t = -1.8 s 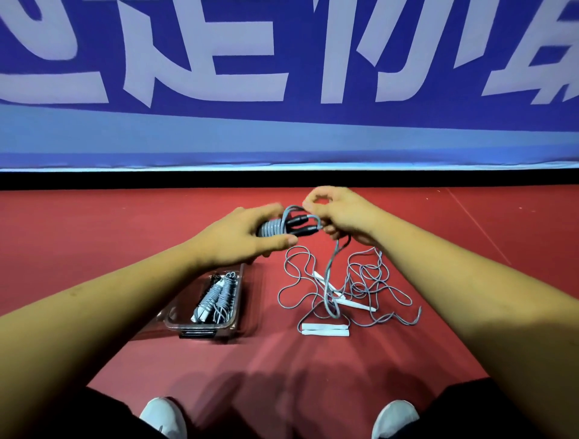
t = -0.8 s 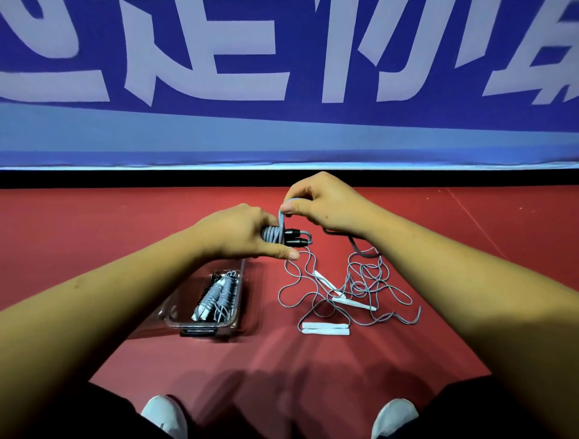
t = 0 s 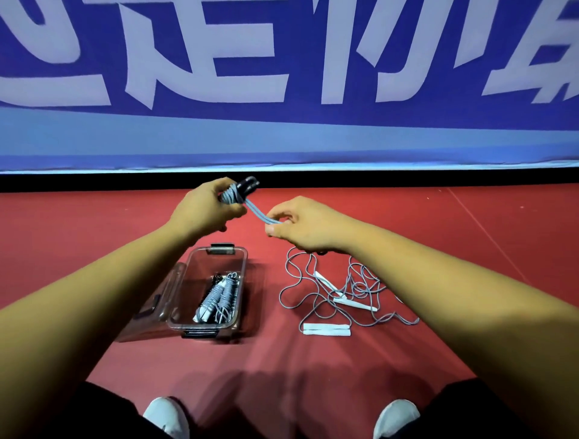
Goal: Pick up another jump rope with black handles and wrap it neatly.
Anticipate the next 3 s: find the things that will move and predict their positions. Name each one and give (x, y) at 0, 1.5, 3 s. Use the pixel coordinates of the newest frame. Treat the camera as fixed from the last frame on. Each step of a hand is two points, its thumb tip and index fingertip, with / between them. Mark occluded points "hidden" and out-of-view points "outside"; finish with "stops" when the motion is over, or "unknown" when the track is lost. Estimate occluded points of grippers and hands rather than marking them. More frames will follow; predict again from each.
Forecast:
gray jump rope with black handles: (233, 194) (260, 249) (243, 203)
left hand: (247, 209)/(241, 197) (254, 267)/(256, 259) (252, 159)/(272, 180)
right hand: (265, 228)/(273, 235) (275, 245)/(274, 245) (285, 157)/(278, 154)

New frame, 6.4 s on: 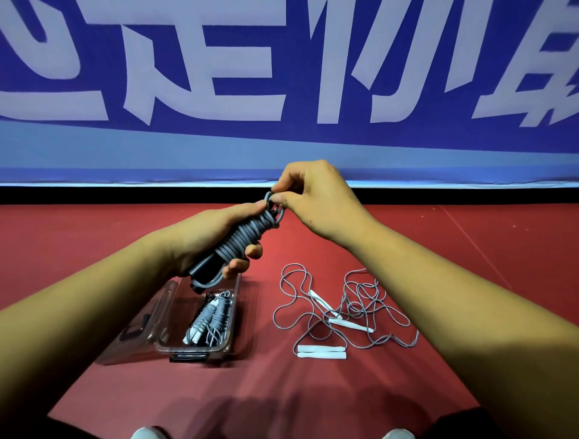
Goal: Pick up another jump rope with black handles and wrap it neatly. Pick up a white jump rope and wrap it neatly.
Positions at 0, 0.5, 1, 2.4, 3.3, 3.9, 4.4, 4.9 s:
gray jump rope with black handles: (239, 241) (240, 241) (239, 243) (197, 255) (220, 293) (196, 304) stops
gray jump rope with white handles: (313, 331) (313, 331) (313, 331) (313, 331) (308, 327) (286, 314) (266, 285) (261, 297)
left hand: (262, 200)/(270, 227) (263, 197)/(268, 228) (264, 199)/(268, 229) (216, 235)/(221, 251) (226, 292)/(223, 295) (263, 282)/(269, 266) (245, 228)/(242, 235) (252, 225)/(246, 237)
right hand: (275, 197)/(274, 197) (280, 202)/(280, 201) (281, 200)/(272, 198) (250, 210)/(248, 212) (310, 314)/(315, 308) (279, 275)/(280, 274) (293, 190)/(293, 202) (288, 209)/(297, 226)

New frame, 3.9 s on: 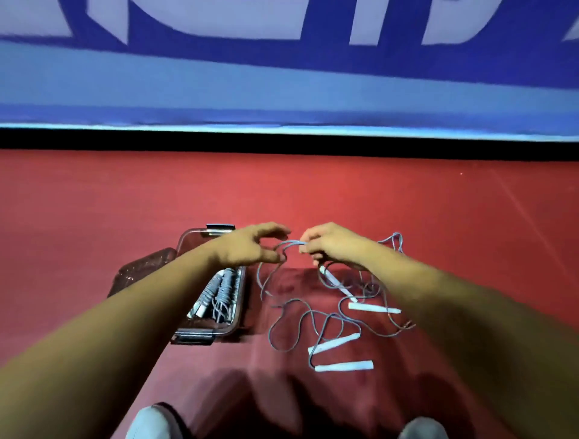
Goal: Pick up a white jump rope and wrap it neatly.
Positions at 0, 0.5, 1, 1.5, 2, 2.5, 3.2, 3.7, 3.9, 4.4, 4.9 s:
gray jump rope with white handles: (312, 308) (307, 330) (299, 358) (312, 378) (313, 347) (303, 344) (307, 395) (288, 300) (308, 346) (242, 239) (272, 242)
left hand: (280, 263)/(288, 241) (261, 203)/(257, 215) (274, 201)/(264, 219) (305, 237)/(288, 259) (268, 228)/(262, 245) (255, 246)/(259, 258) (274, 224)/(276, 233) (272, 232)/(265, 243) (284, 237)/(277, 252) (248, 227)/(264, 212) (299, 256)/(289, 250)
right hand: (301, 253)/(302, 253) (346, 142)/(347, 165) (336, 177)/(351, 207) (317, 257)/(305, 190) (382, 160)/(372, 176) (356, 129)/(359, 160) (321, 173)/(329, 201) (336, 246)/(331, 164) (308, 222)/(314, 233) (388, 113)/(386, 143) (349, 179)/(340, 162)

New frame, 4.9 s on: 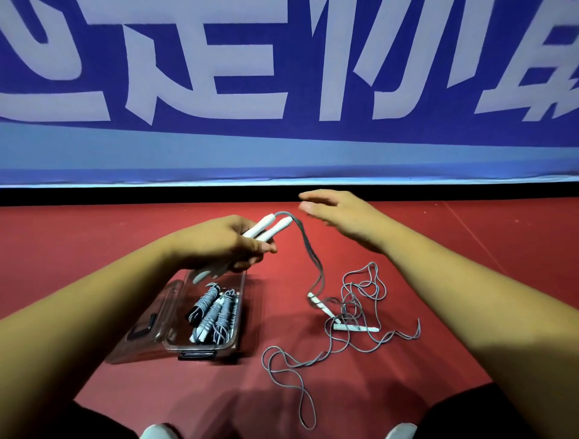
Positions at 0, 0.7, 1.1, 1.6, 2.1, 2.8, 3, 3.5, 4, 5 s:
gray jump rope with white handles: (258, 235) (270, 232) (232, 167) (213, 182) (214, 168) (259, 214) (256, 213) (285, 230) (215, 180) (296, 278)
left hand: (275, 252)/(271, 254) (267, 252)/(274, 256) (244, 179)/(242, 187) (219, 170)/(236, 176) (236, 177)/(231, 172) (256, 233)/(260, 236) (267, 235)/(247, 238) (268, 256)/(270, 249) (216, 207)/(218, 205) (289, 305)/(263, 281)
right hand: (304, 209)/(300, 201) (301, 208)/(294, 219) (305, 207)/(296, 219) (252, 240)/(244, 253) (239, 245)/(237, 258) (305, 217)/(316, 227) (313, 215)/(321, 225) (314, 212)/(311, 220) (282, 254)/(274, 268) (301, 210)/(305, 222)

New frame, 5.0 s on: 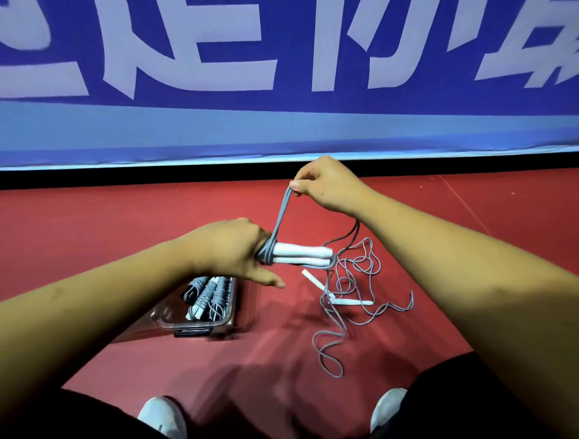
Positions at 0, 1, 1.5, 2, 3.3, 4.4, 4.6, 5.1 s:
gray jump rope with white handles: (285, 253) (242, 212) (270, 233) (271, 191) (274, 224) (269, 221) (275, 214) (245, 177)
left hand: (278, 280)/(251, 258) (229, 229)/(235, 209) (276, 249)/(242, 240) (278, 214)/(286, 185) (281, 243)/(267, 237) (282, 241)/(251, 231) (290, 232)/(276, 229) (258, 189)/(250, 184)
right hand: (290, 183)/(295, 196) (260, 230)/(265, 237) (263, 201)/(269, 203) (278, 213)/(277, 221) (286, 209)/(287, 208) (267, 195)/(276, 203) (283, 192)/(289, 197) (275, 213)/(275, 230)

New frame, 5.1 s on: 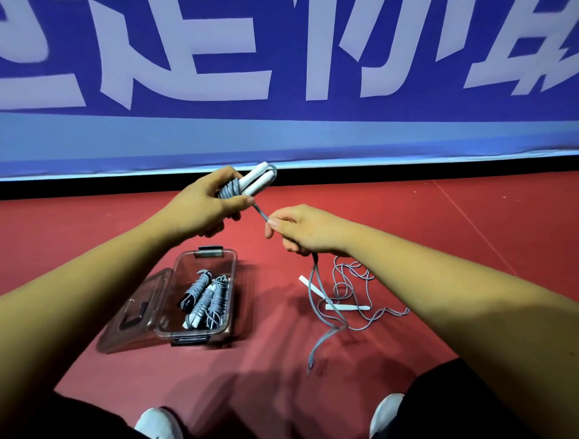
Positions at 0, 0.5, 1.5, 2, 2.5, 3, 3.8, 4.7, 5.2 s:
gray jump rope with white handles: (240, 186) (252, 224) (241, 194) (238, 211) (265, 214) (233, 190) (258, 204) (262, 236) (240, 186)
left hand: (253, 198)/(244, 193) (263, 244)/(254, 231) (254, 209)/(243, 200) (237, 225)/(236, 217) (280, 230)/(276, 220) (247, 204)/(232, 193) (277, 217)/(274, 202) (279, 252)/(256, 237) (265, 194)/(267, 169)
right hand: (270, 221)/(270, 237) (261, 210)/(265, 211) (260, 219)/(265, 232) (258, 223)/(268, 234) (281, 202)/(284, 203) (262, 221)/(263, 232) (275, 198)/(271, 202) (262, 226)/(276, 207) (265, 212)/(256, 212)

